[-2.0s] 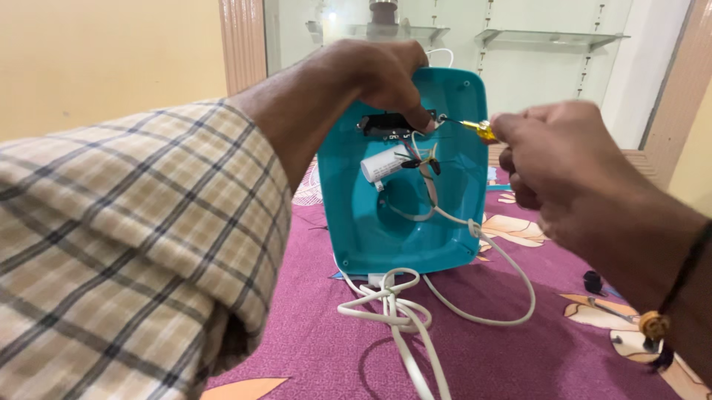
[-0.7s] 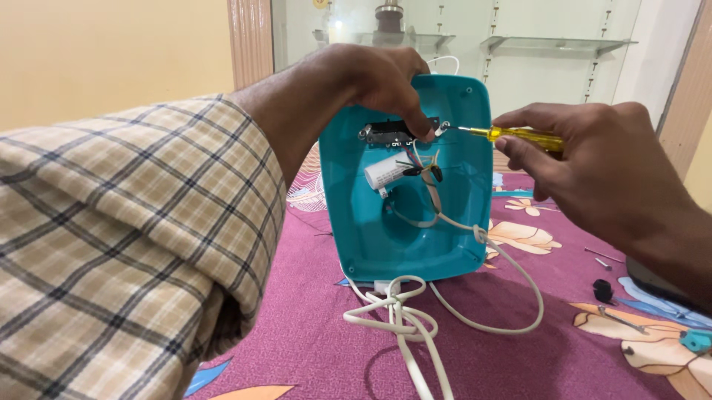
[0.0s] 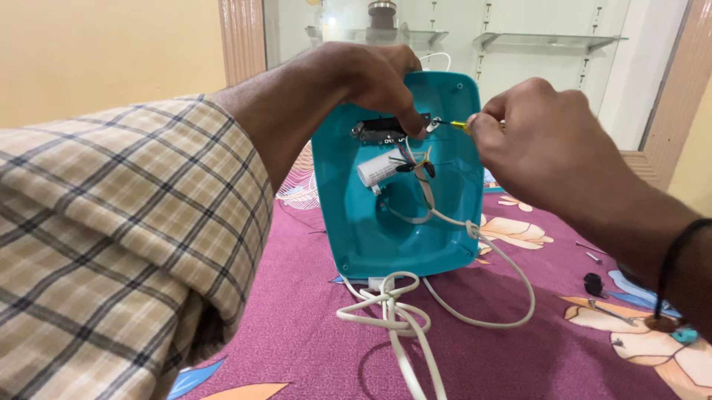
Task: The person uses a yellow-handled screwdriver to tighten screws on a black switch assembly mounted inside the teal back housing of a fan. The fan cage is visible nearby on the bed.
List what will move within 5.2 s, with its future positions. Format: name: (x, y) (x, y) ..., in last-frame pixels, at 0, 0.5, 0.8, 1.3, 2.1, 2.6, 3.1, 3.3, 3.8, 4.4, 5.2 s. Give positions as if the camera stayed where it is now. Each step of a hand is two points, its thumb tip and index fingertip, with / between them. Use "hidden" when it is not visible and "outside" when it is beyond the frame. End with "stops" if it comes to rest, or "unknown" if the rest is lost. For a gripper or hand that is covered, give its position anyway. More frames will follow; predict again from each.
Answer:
yellow-handled screwdriver: (472, 127) (470, 143) (471, 144) (504, 129) (492, 129) (492, 122) (490, 115) (485, 125) (463, 138) (481, 146) (498, 135)
left hand: (416, 142)/(403, 77) (421, 140)/(406, 74) (423, 140)/(408, 74) (418, 134)/(406, 73) (423, 132)/(404, 72) (423, 136)/(404, 79) (427, 135)/(405, 79) (424, 135)/(404, 77) (425, 133)/(403, 76) (421, 137)/(407, 83) (400, 135)/(353, 61)
right hand: (477, 117)/(483, 135) (480, 139)/(463, 156) (493, 149)/(458, 144) (514, 126)/(508, 141) (486, 134)/(483, 120) (486, 125)/(489, 116) (485, 123)/(485, 110) (485, 130)/(482, 124) (471, 137)/(461, 161) (497, 134)/(506, 149) (489, 139)/(488, 118)

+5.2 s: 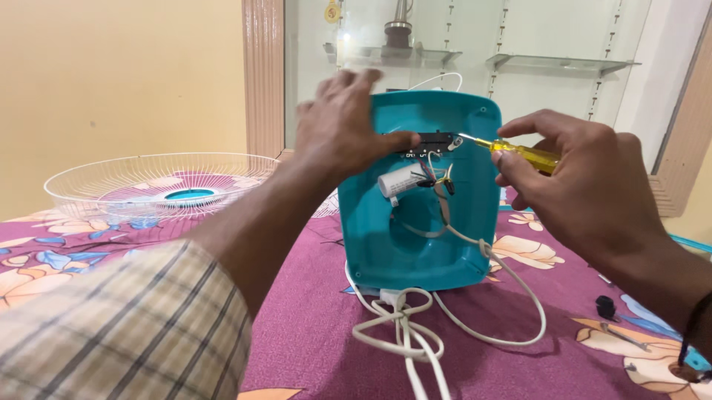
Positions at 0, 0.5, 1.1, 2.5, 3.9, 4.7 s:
yellow-handled screwdriver: (512, 151) (512, 157) (509, 162) (494, 166) (501, 152) (483, 165)
left hand: (413, 148)/(370, 75) (392, 146)/(377, 150) (395, 151)/(376, 152) (392, 155)/(380, 156) (394, 152)/(383, 156) (396, 158)/(381, 159)
right hand: (503, 155)/(502, 134) (508, 161)/(513, 151) (501, 163)/(501, 148) (508, 158)/(489, 172) (497, 146)/(495, 143) (493, 164)/(468, 169)

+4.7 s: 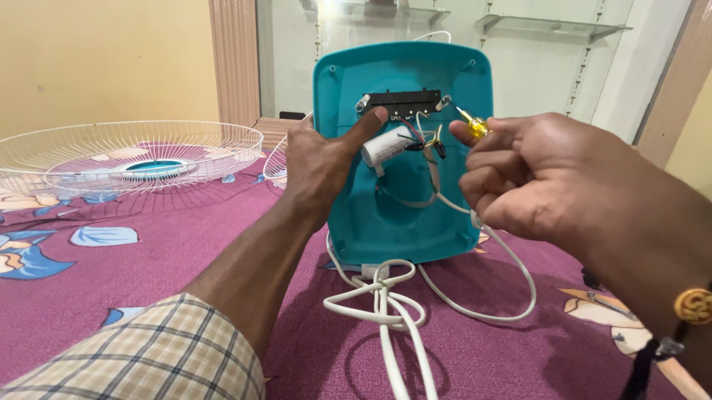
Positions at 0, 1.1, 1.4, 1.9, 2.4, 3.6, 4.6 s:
yellow-handled screwdriver: (477, 128) (514, 88) (509, 112) (508, 108) (508, 90) (494, 116) (501, 125)
left hand: (382, 120)/(366, 122) (376, 110)/(362, 118) (376, 110)/(362, 118) (376, 112)/(362, 120) (380, 113)/(366, 119) (383, 117)/(365, 121) (380, 114)/(346, 108)
right hand: (488, 127)/(461, 132) (507, 93)/(510, 85) (500, 115)/(501, 103) (499, 110)/(502, 101) (507, 91)/(518, 88) (511, 98)/(482, 134) (507, 113)/(496, 136)

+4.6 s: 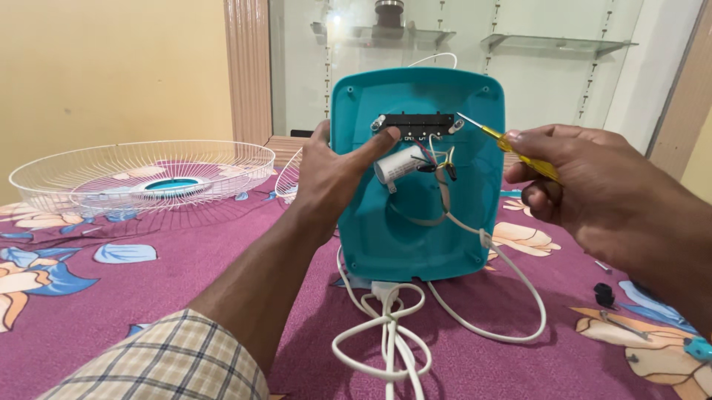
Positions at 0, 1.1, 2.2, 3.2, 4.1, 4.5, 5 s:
yellow-handled screwdriver: (512, 146) (521, 129) (505, 125) (509, 139) (525, 119) (525, 131) (521, 138)
left hand: (394, 137)/(360, 130) (402, 132)/(376, 117) (401, 133)/(384, 117) (406, 133)/(377, 123) (396, 133)/(375, 121) stops
right hand: (518, 135)/(507, 156) (523, 132)/(514, 118) (509, 133)/(507, 128) (518, 122)/(487, 149) (519, 132)/(519, 116) (517, 132)/(519, 123) (506, 139)/(508, 129)

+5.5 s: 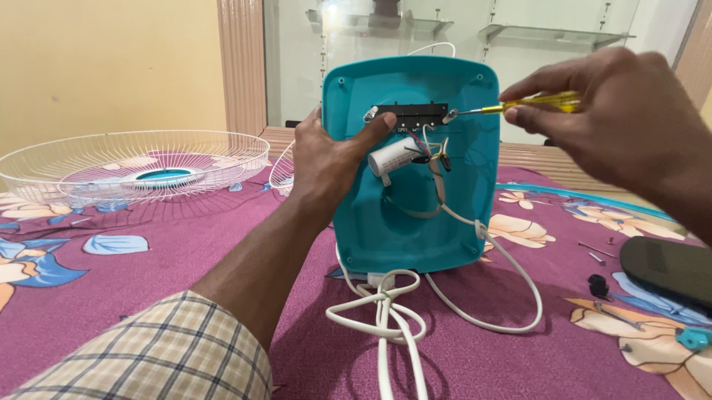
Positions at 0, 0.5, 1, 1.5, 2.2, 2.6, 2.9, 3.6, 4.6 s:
yellow-handled screwdriver: (518, 106) (519, 101) (513, 107) (507, 111) (490, 116) (484, 116) (482, 128) (501, 130) (504, 120)
left hand: (390, 123)/(367, 114) (390, 122)/(365, 115) (388, 122)/(367, 115) (393, 116)/(376, 117) (396, 122)/(378, 122) (394, 124)/(368, 135) (395, 126)/(365, 128) (396, 123)/(376, 125) (396, 123)/(379, 121)
right hand: (508, 114)/(508, 97) (511, 111)/(511, 96) (510, 116)/(505, 101) (496, 124)/(494, 107) (499, 119)/(497, 118) (495, 111)/(494, 118) (496, 118)/(475, 143) (513, 118)/(497, 130) (493, 125)/(483, 113)

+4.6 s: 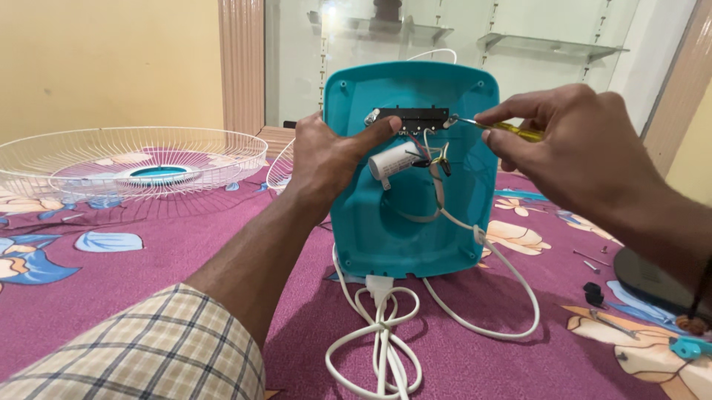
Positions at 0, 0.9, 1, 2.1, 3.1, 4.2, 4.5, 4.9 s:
yellow-handled screwdriver: (503, 129) (507, 121) (507, 119) (487, 125) (490, 139) (505, 125) (504, 126) (503, 136)
right hand: (493, 134)/(482, 121) (502, 131)/(497, 122) (503, 126)/(497, 119) (487, 118)/(485, 114) (508, 140)/(501, 145) (499, 133)/(495, 120) (495, 133)/(491, 120) (493, 141)/(488, 127)

